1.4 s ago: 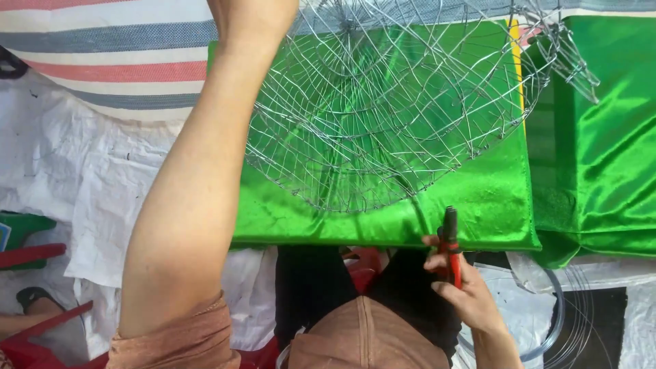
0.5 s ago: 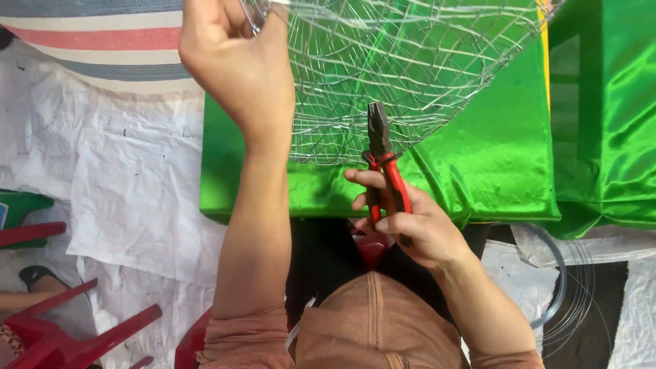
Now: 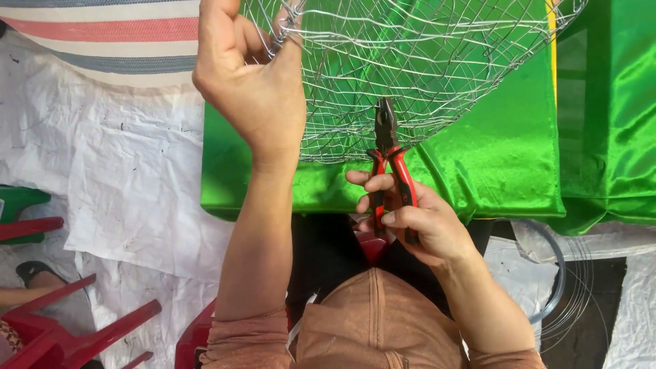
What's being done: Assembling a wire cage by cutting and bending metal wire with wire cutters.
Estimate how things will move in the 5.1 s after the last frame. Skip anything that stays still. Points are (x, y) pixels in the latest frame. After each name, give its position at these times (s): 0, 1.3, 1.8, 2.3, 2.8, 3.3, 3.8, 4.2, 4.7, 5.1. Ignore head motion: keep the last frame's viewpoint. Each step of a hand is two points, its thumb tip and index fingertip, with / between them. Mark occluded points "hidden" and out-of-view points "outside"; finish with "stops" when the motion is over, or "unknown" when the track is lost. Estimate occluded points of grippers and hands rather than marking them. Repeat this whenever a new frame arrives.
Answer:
silver wire cage: (400, 64) (394, 59) (396, 63) (372, 65) (344, 71) (344, 65) (342, 62) (353, 56) (350, 59) (346, 61)
red-handled cutting pliers: (390, 162) (399, 184) (381, 183) (378, 180) (392, 179) (406, 142) (398, 134) (390, 120) (396, 114) (399, 111)
left hand: (284, 9)/(260, 2) (332, 36)/(302, 4) (324, 121)/(321, 31) (320, 127)/(281, 68) (305, 138)/(255, 92) (305, 130)/(251, 80) (300, 120)/(244, 68) (304, 122)/(250, 69) (302, 123)/(246, 71) (298, 127)/(245, 76)
right hand: (384, 226)/(367, 190) (387, 236)/(372, 204) (373, 235)/(356, 204) (375, 231)/(352, 201) (406, 197)/(395, 177) (434, 129)/(423, 131) (403, 122)/(415, 112) (389, 107)/(397, 89) (404, 98)/(400, 89) (416, 95)/(401, 88)

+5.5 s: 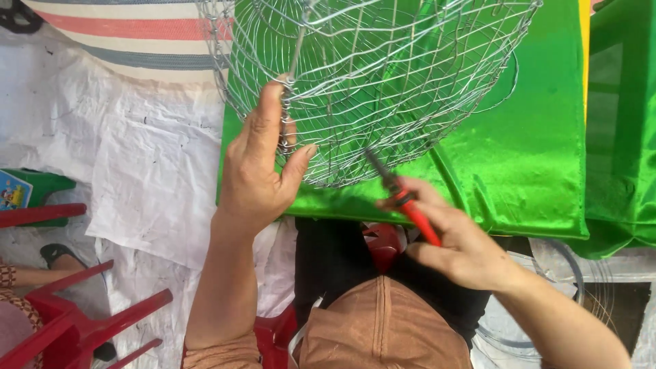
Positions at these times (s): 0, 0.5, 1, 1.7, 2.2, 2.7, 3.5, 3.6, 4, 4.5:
red-handled cutting pliers: (402, 197) (377, 201) (361, 202) (411, 160) (408, 155) (399, 151) (409, 142) (406, 142) (426, 149) (379, 197)
left hand: (313, 144)/(271, 88) (317, 153)/(282, 95) (329, 142)/(265, 120) (321, 134)/(273, 103) (319, 138)/(268, 104) (324, 136)/(272, 103) (328, 147)/(278, 113) (326, 148)/(278, 115) (324, 147)/(273, 118) (330, 143)/(278, 116)
right hand: (416, 250)/(378, 210) (376, 258)/(351, 216) (366, 259)/(338, 220) (434, 154)/(423, 140) (444, 146)/(429, 124) (415, 142)/(420, 131) (415, 122)/(426, 125) (414, 123)/(425, 128) (428, 136)/(441, 135) (372, 241)/(353, 204)

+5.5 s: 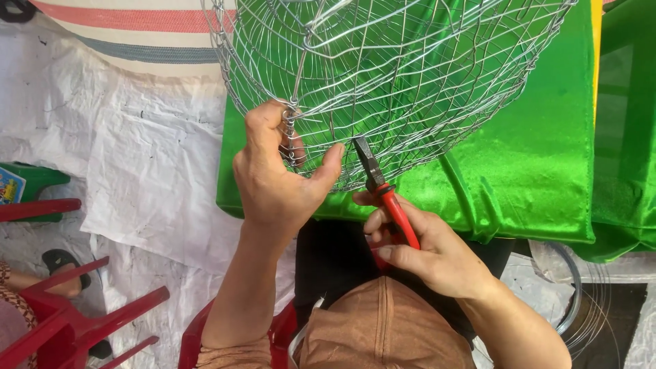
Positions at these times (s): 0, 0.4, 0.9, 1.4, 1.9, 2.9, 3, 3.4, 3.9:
red-handled cutting pliers: (384, 193) (384, 193) (417, 189) (398, 190) (396, 181) (397, 174) (398, 174) (395, 188) (388, 198)
left hand: (339, 147)/(288, 115) (342, 148)/(291, 117) (336, 151)/(284, 122) (341, 148)/(289, 118) (336, 155)/(286, 128) (332, 156)/(280, 129) (333, 157)/(280, 130) (330, 158)/(279, 142) (337, 157)/(287, 131)
right hand: (381, 257)/(368, 238) (377, 250)/(375, 241) (422, 224)/(412, 196) (399, 236)/(377, 198) (410, 233)/(382, 186) (427, 209)/(388, 195) (428, 209)/(390, 197) (408, 230)/(383, 209) (391, 254)/(376, 238)

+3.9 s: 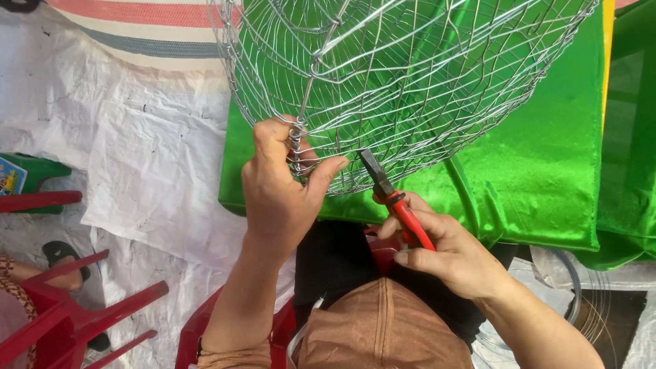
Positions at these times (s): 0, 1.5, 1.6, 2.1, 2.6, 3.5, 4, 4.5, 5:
left hand: (343, 159)/(294, 131) (336, 161)/(298, 143) (335, 159)/(297, 141) (332, 161)/(296, 134) (329, 160)/(295, 131) (335, 165)/(301, 148) (333, 168)/(300, 149) (324, 169)/(292, 152) (329, 171)/(302, 149)
right hand: (396, 258)/(381, 241) (394, 254)/(388, 246) (396, 255)/(389, 245) (383, 251)/(381, 249) (382, 246)/(381, 247) (390, 245)/(388, 248) (381, 245)/(381, 246) (392, 245)/(388, 246) (411, 243)/(392, 233)

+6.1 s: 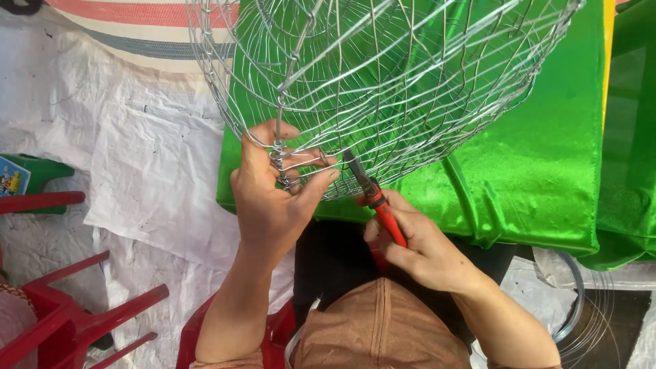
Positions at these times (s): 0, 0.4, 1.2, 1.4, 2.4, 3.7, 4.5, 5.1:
silver wire cage: (379, 80) (385, 79) (379, 81) (378, 80) (357, 83) (368, 86) (371, 83) (375, 87)
red-handled cutting pliers: (378, 202) (391, 192) (414, 209) (434, 201) (410, 205) (410, 198) (443, 207) (424, 204)
left hand: (331, 166)/(297, 138) (330, 163)/(297, 134) (324, 163)/(297, 128) (319, 164)/(292, 130) (296, 175)/(260, 151) (312, 176)/(280, 154) (307, 168)/(271, 141) (316, 177)/(285, 153)
right hand: (386, 250)/(374, 249) (413, 238)/(395, 239) (416, 244)/(399, 232) (424, 244)/(409, 226) (418, 260)/(392, 221) (405, 239)/(389, 220) (434, 251)/(423, 217) (426, 257)/(404, 226)

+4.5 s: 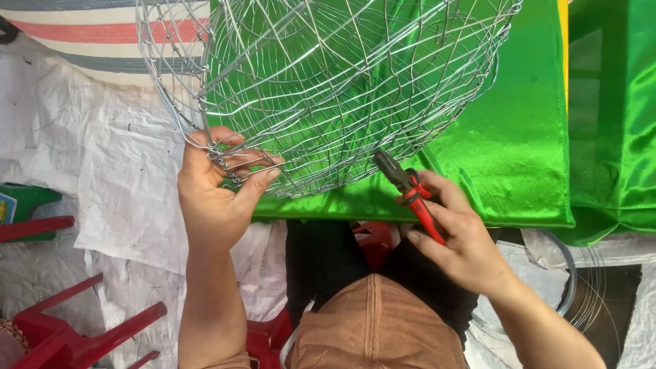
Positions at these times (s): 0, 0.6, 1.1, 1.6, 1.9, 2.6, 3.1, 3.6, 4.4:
silver wire cage: (328, 80) (332, 83) (333, 82) (335, 81) (335, 81) (337, 81) (344, 73) (346, 73) (341, 76)
red-handled cutting pliers: (413, 194) (396, 193) (394, 193) (395, 193) (404, 202) (433, 197) (407, 153) (407, 147) (513, 169)
left hand: (276, 166)/(237, 143) (285, 175)/(251, 153) (286, 175)/(254, 154) (288, 176)/(257, 152) (286, 173)/(254, 152) (279, 167)/(245, 140) (260, 148)/(225, 115) (263, 151)/(231, 119) (261, 108)/(210, 77)
right hand: (409, 238)/(396, 206) (401, 244)/(379, 216) (399, 247)/(377, 223) (398, 236)/(379, 221) (408, 251)/(385, 223) (441, 229)/(427, 200) (427, 143)/(429, 153) (432, 129)/(441, 149) (518, 188)/(516, 179)

